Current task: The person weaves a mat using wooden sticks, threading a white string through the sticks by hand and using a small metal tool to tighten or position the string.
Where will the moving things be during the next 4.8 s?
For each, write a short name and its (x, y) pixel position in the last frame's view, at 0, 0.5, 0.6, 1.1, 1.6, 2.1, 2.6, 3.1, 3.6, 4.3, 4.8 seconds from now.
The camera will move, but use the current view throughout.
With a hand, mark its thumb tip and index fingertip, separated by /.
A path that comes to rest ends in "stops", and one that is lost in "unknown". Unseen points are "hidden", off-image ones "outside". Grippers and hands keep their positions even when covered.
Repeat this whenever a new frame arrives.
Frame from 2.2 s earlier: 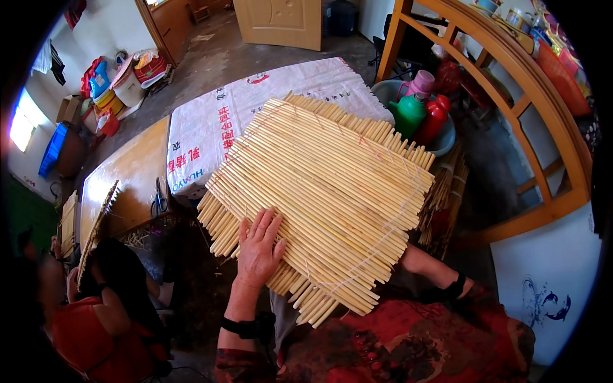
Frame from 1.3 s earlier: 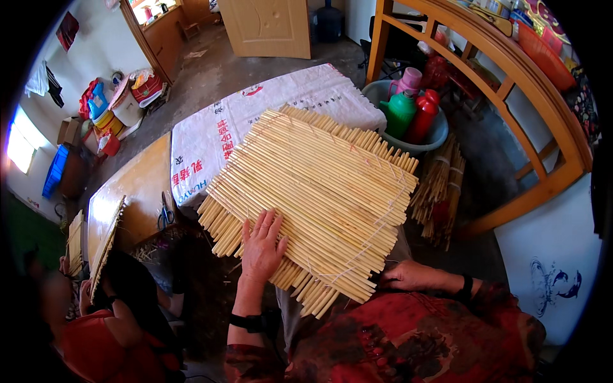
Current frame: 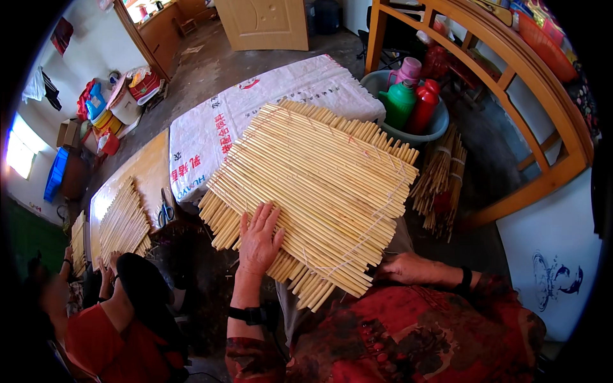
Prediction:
left hand: (282, 230)/(276, 209) (280, 229)/(275, 209) (280, 230)/(274, 209) (281, 230)/(276, 209) (281, 232)/(277, 212) (281, 234)/(279, 214) (280, 233)/(279, 213) (279, 233)/(279, 214) (294, 239)/(290, 221) (367, 275)/(349, 234) (361, 267)/(348, 231)
right hand: (383, 279)/(377, 277) (392, 269)/(386, 266) (389, 273)/(384, 270) (389, 279)/(387, 275) (388, 261)/(384, 261) (395, 229)/(402, 236) (386, 223)/(389, 232) (385, 223)/(386, 230) (384, 223)/(383, 229) (380, 227)/(381, 235) (382, 228)/(386, 236)

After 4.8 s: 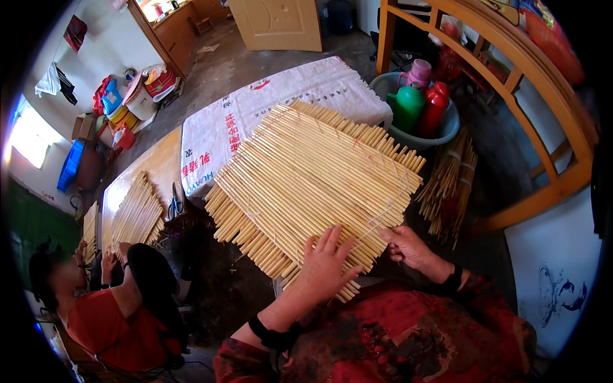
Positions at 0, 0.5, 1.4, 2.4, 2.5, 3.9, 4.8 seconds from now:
left hand: (358, 269)/(347, 233) (300, 181)/(288, 162) (296, 183)/(290, 167) (309, 214)/(298, 192) (310, 214)/(298, 191) (298, 215)/(296, 195) (306, 215)/(301, 195)
right hand: (381, 231)/(385, 240) (380, 232)/(382, 242) (380, 233)/(383, 245) (380, 237)/(383, 249) (381, 237)/(383, 250) (378, 279)/(379, 275) (403, 214)/(409, 222)

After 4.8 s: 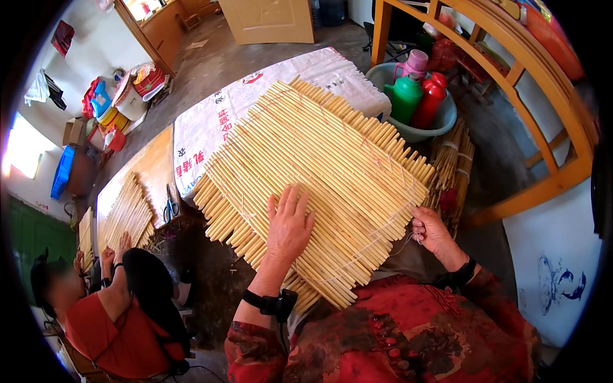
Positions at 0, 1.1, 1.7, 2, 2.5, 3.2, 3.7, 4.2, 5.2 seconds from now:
woven stick mat: (312, 188) (316, 186) (317, 197) (318, 198) (317, 196) (318, 196) (318, 194) (319, 195) (320, 200)
white string: (406, 241) (412, 226) (412, 228) (413, 228) (412, 232) (415, 234) hidden hidden (428, 263)
left hand: (312, 213)/(305, 191) (309, 179)/(287, 158) (314, 190)/(291, 170) (317, 204)/(297, 180) (316, 206)/(300, 183) (314, 184)/(301, 168) (310, 169)/(296, 156) (312, 183)/(296, 167) (309, 198)/(297, 176)
right hand: (413, 207)/(419, 215) (407, 203)/(402, 206) (406, 205)/(400, 211) (407, 205)/(400, 210) (406, 204)/(401, 211) (406, 204)/(402, 213) (405, 205)/(404, 216) (406, 205)/(407, 217) (410, 240)/(405, 240)

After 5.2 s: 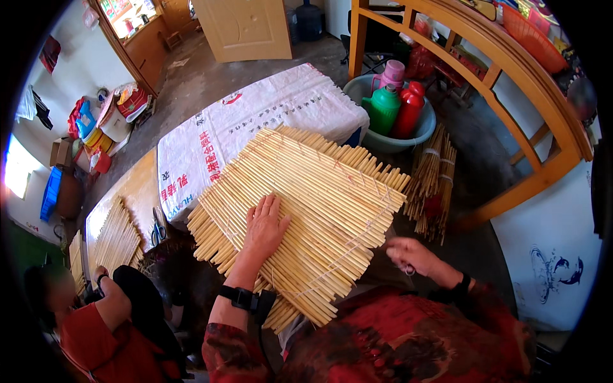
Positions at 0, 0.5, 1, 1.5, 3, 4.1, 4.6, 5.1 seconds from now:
woven stick mat: (299, 218) (296, 213) (295, 208) (298, 213) (301, 218) (298, 206) (301, 212) (302, 225)
white string: (408, 271) (394, 286) (392, 279) (393, 273) hidden (408, 224) (402, 215) (399, 248)
left hand: (288, 217)/(275, 197) (289, 218)/(275, 197) (287, 219)/(276, 198) (287, 219)/(277, 198) (310, 239)/(297, 214) (281, 246)/(273, 224) (287, 247)/(288, 228) (291, 271)/(289, 250)
right hand: (388, 251)/(384, 251) (383, 269)/(374, 268) (387, 263)/(376, 261) (401, 241)/(393, 241) (380, 237)/(374, 238) (433, 194)/(427, 189) (427, 182)/(420, 178) (404, 274)/(400, 278)

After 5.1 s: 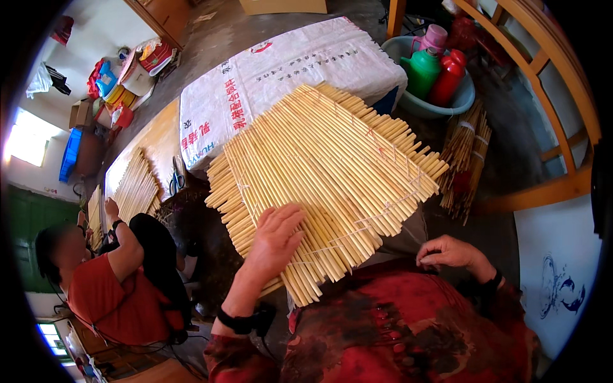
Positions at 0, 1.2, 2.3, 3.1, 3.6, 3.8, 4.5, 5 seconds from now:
woven stick mat: (321, 188) (316, 195) (236, 85) (232, 95) (284, 156) (285, 158) (284, 154) (290, 151)
white string: (423, 230) (415, 244) (300, 157) (307, 122) (320, 170) (318, 174) (335, 182) (335, 184)
left hand: (302, 238)/(303, 215) (300, 275)/(303, 255) (174, 203)/(165, 190) (175, 256)/(164, 236) (239, 245)/(236, 234) (235, 249)/(233, 241) (295, 154)/(291, 152) (288, 156)/(289, 153)
right hand: (424, 260)/(419, 263) (418, 259)/(414, 258) (317, 166)/(313, 170) (327, 175)/(327, 166) (333, 206)/(333, 202) (330, 214)/(328, 209) (325, 220)/(323, 215) (328, 220)/(325, 215)

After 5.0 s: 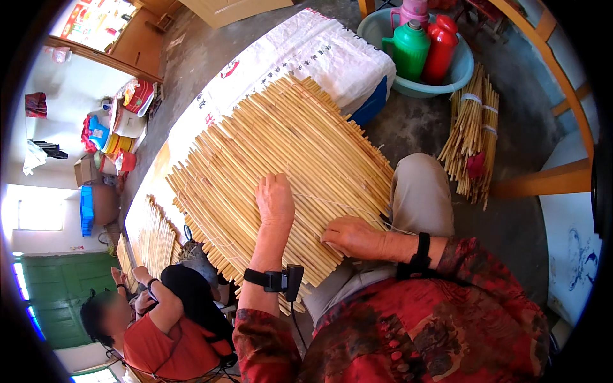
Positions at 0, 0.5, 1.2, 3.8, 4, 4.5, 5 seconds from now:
woven stick mat: (282, 184) (281, 185) (281, 187) (268, 205) (272, 201) stops
white string: (335, 203) (335, 204) (339, 203) (330, 209) (303, 205) (287, 200) (284, 199)
small metal pliers: hidden hidden hidden (340, 194) (303, 201) (294, 194) (293, 194)
left hand: (281, 187)/(282, 184) (280, 184)/(279, 183) (282, 187)/(283, 183) (276, 212)/(274, 200) (270, 211)/(271, 200) stops
right hand: (333, 245)/(329, 241) (330, 246)/(326, 242) (330, 247)/(328, 243) (364, 207)/(354, 183) (316, 211)/(308, 195) (312, 198)/(305, 190) (312, 200)/(302, 188)

